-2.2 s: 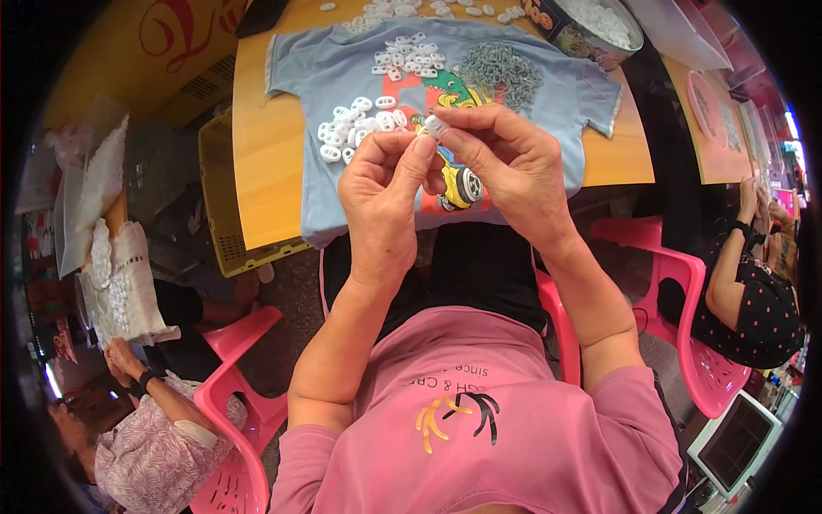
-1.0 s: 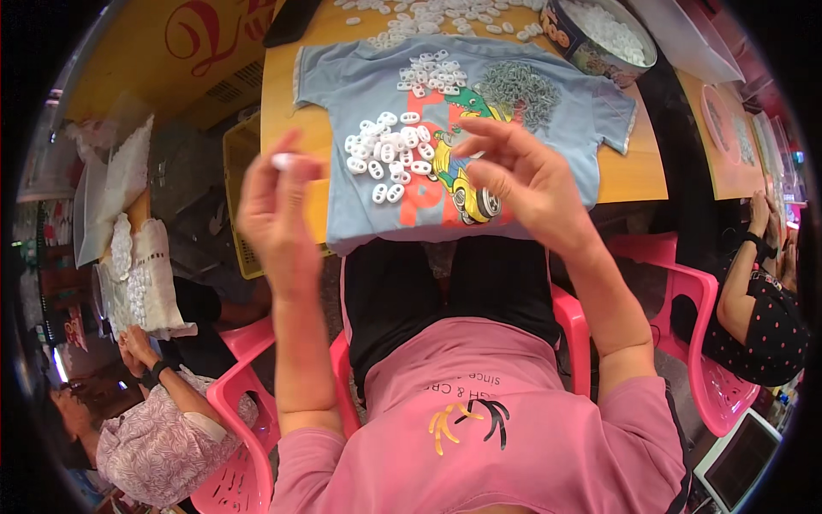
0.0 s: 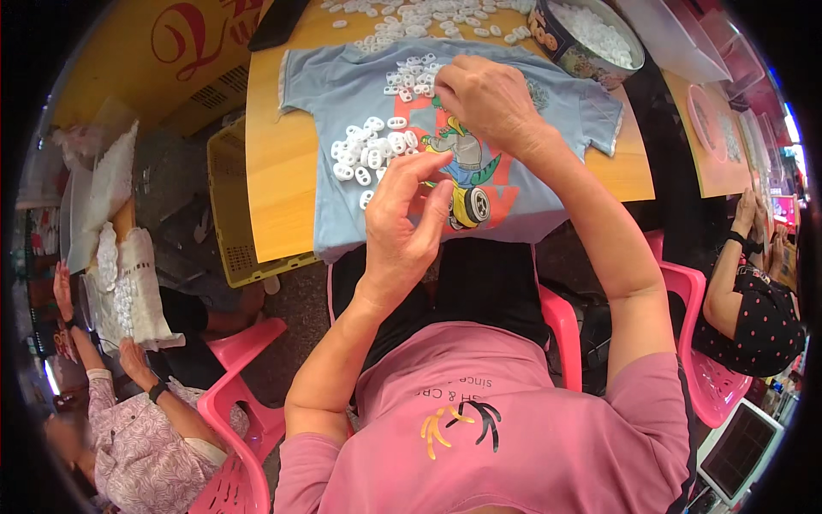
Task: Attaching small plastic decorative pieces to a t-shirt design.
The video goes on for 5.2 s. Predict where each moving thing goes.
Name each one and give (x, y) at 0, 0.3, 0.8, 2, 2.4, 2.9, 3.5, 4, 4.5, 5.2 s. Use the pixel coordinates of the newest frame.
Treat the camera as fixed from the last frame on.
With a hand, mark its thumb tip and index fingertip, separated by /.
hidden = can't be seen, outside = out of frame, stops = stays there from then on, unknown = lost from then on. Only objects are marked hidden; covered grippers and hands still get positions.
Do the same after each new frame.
flat white plastic insert: hidden (443, 118) (413, 172) (449, 192) (451, 186) (441, 182) (442, 183) (443, 183) (452, 173) (463, 164)
small metal spring: hidden hidden hidden hidden hidden hidden hidden (522, 143) (472, 160) (469, 154)
left hand: (447, 186)/(446, 154) (426, 154)/(429, 135) (393, 178)/(395, 175) (443, 192)/(445, 186) (445, 188)/(447, 181) (437, 187)/(438, 177) unknown
right hand: (443, 86)/(449, 82) (453, 114)/(458, 107) (429, 192)/(432, 174) (527, 158)/(530, 152) (534, 152)/(530, 143) (543, 169)/(534, 157) (530, 153)/(534, 144) (531, 148)/(533, 142) (480, 163)/(469, 160) (484, 147)/(473, 153)

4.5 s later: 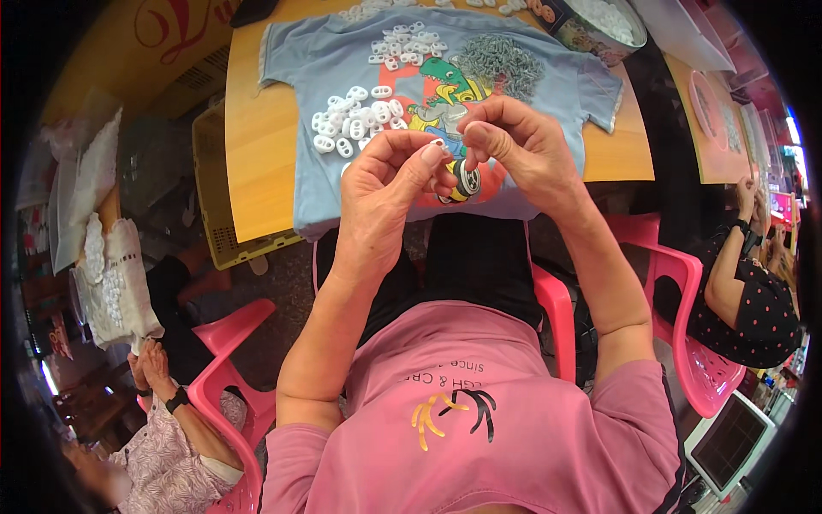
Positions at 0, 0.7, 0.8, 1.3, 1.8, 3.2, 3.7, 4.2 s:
flat white plastic insert: (438, 144) (450, 133) (449, 133) (451, 134) (449, 135) (461, 169) (443, 193) (371, 184)
left hand: (434, 147)/(436, 142) (446, 137)/(443, 134) (444, 137)/(442, 135) (448, 138)/(445, 136) (444, 139)/(442, 135) (453, 174)/(452, 171) (444, 201)/(440, 193) (368, 190)/(368, 185)
right hand: (468, 133)/(457, 131) (472, 116)/(461, 123) (471, 118)/(460, 125) (471, 121)/(456, 120) (468, 121)/(457, 123) (476, 173)/(487, 163) (449, 196)/(460, 190) (400, 147)/(400, 135)

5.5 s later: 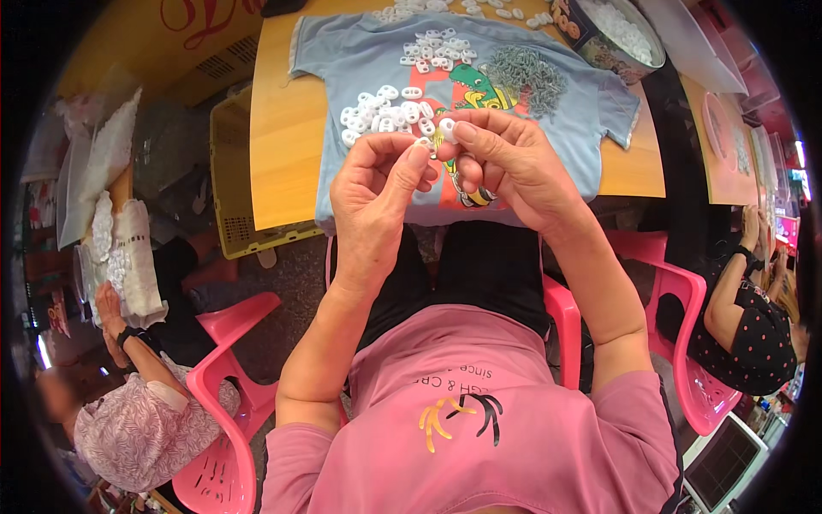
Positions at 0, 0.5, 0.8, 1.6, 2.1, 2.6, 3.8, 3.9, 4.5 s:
flat white plastic insert: (423, 143) (436, 140) (449, 145) (466, 140) (466, 139) (463, 140) hidden hidden hidden
white oval plastic cord-lock shell: (447, 128) (468, 125) (474, 135) (486, 126) (481, 129) (474, 134) (454, 153) (454, 154) (457, 163)
left hand: (420, 151)/(416, 145) (432, 146)/(430, 134) (446, 154)/(443, 141) (468, 148)/(461, 148) (468, 147)/(461, 147) (465, 147)/(459, 148) (455, 170)/(475, 133) (457, 172)/(478, 135) (465, 183)/(487, 150)
right hand: (466, 121)/(442, 119) (486, 124)/(469, 127) (489, 121)/(464, 121) (503, 127)/(490, 110) (492, 136)/(488, 117) (485, 142)/(481, 123) (477, 148)/(465, 97) (477, 151)/(465, 97) (481, 163)/(481, 94)

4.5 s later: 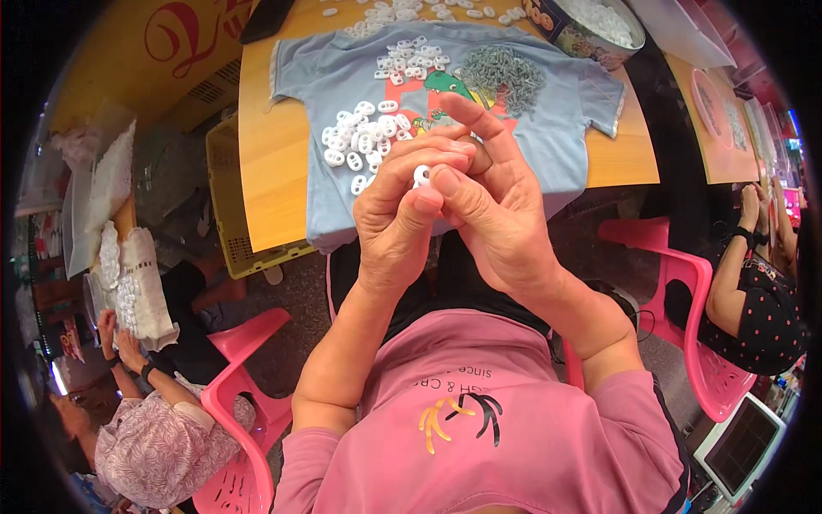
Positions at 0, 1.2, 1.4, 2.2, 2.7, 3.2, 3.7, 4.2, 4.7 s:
flat white plastic insert: hidden hidden hidden (434, 73) (435, 127) (441, 151) (454, 226) (450, 182) (445, 172)
left hand: (433, 196)/(456, 159) (435, 179)/(435, 150) (438, 177)/(442, 152) (427, 167)/(435, 153) (429, 139)/(428, 131) (423, 158)/(433, 156) (442, 211)/(451, 218) (436, 177)/(438, 179) (430, 168)/(433, 169)
right hand: (447, 173)/(447, 102) (430, 76)/(434, 67) (427, 76)/(433, 68) (445, 71)/(452, 63) (454, 127)/(448, 129) (460, 153)/(456, 153) (466, 226)/(467, 206) (533, 116)/(543, 112) (548, 111)/(555, 105)

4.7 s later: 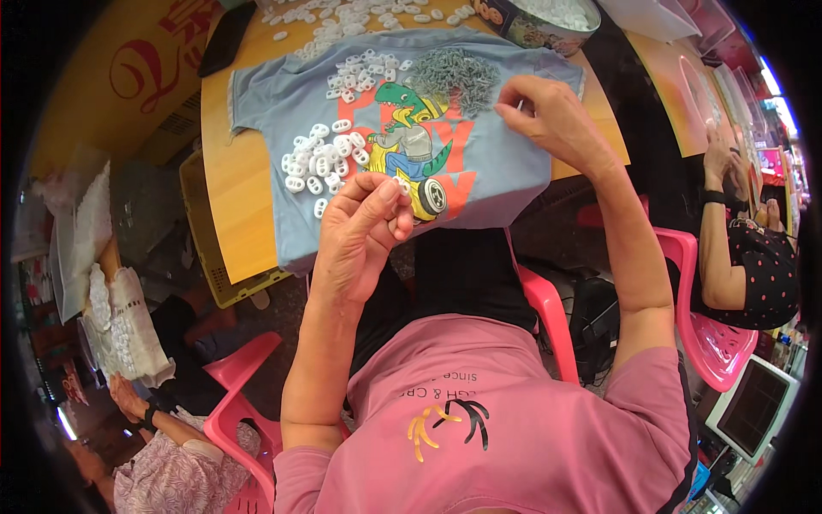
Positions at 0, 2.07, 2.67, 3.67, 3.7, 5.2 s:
flat white plastic insert: (401, 185) (409, 169) (405, 166) (398, 165) (400, 165) (402, 214)
small metal spring: (496, 107) hidden hidden (404, 163) (406, 165) hidden
left hand: (386, 184)/(389, 184) (406, 177)/(400, 170) (406, 175)/(397, 164) (397, 172)/(390, 164) (398, 173)/(391, 165) (402, 222)/(404, 217)
right hand: (504, 107)/(511, 100) (431, 159)/(419, 159) (432, 155)/(419, 153) (418, 164)/(410, 152) (420, 167)/(413, 154) (416, 214)/(422, 202)

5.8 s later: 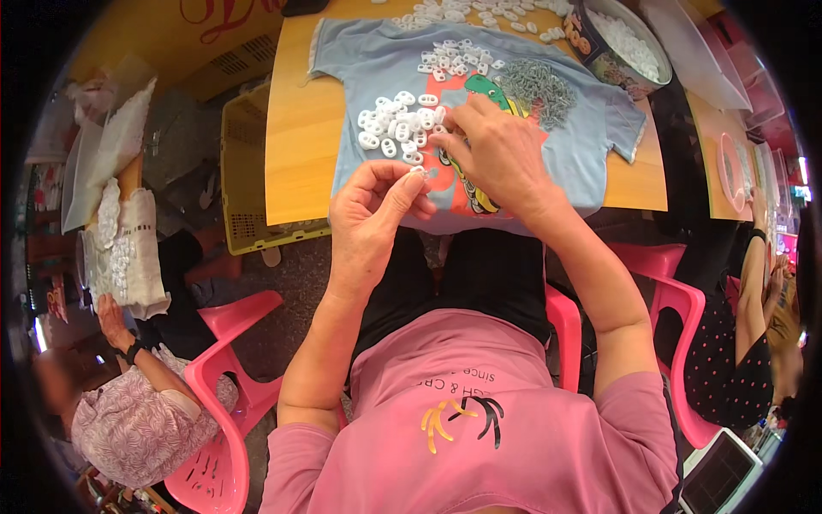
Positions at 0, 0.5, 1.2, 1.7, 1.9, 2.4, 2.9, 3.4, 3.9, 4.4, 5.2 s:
flat white plastic insert: (419, 171) (434, 158) (468, 148) (470, 147) (469, 145) (465, 147) hidden hidden hidden hidden hidden
white oval plastic cord-lock shell: (438, 132) (462, 131) (489, 138) (490, 138) (487, 139) (475, 143) (472, 159) (460, 173) (225, 122) hidden hidden
flat white plastic insert: hidden hidden hidden hidden hidden hidden hidden hidden hidden (431, 78) (480, 141)
left hand: (415, 176)/(415, 174) (429, 162)/(431, 162) (466, 152)/(462, 153) (469, 153)/(465, 153) (468, 151)/(465, 154) (466, 154)/(466, 156) (461, 165)/(481, 142) (462, 188)/(486, 173) (237, 119)/(220, 106) (391, 144)/(375, 108) (472, 146)/(475, 133)
right hand: (444, 133)/(457, 125) (475, 126)/(466, 122) (504, 136)/(489, 129) (504, 142)/(494, 128) (498, 145)/(494, 133) (488, 158)/(483, 137) (490, 158)/(480, 108) (480, 181)/(467, 115) (510, 113)/(501, 101) (435, 71)/(449, 68) (498, 130)/(478, 122)

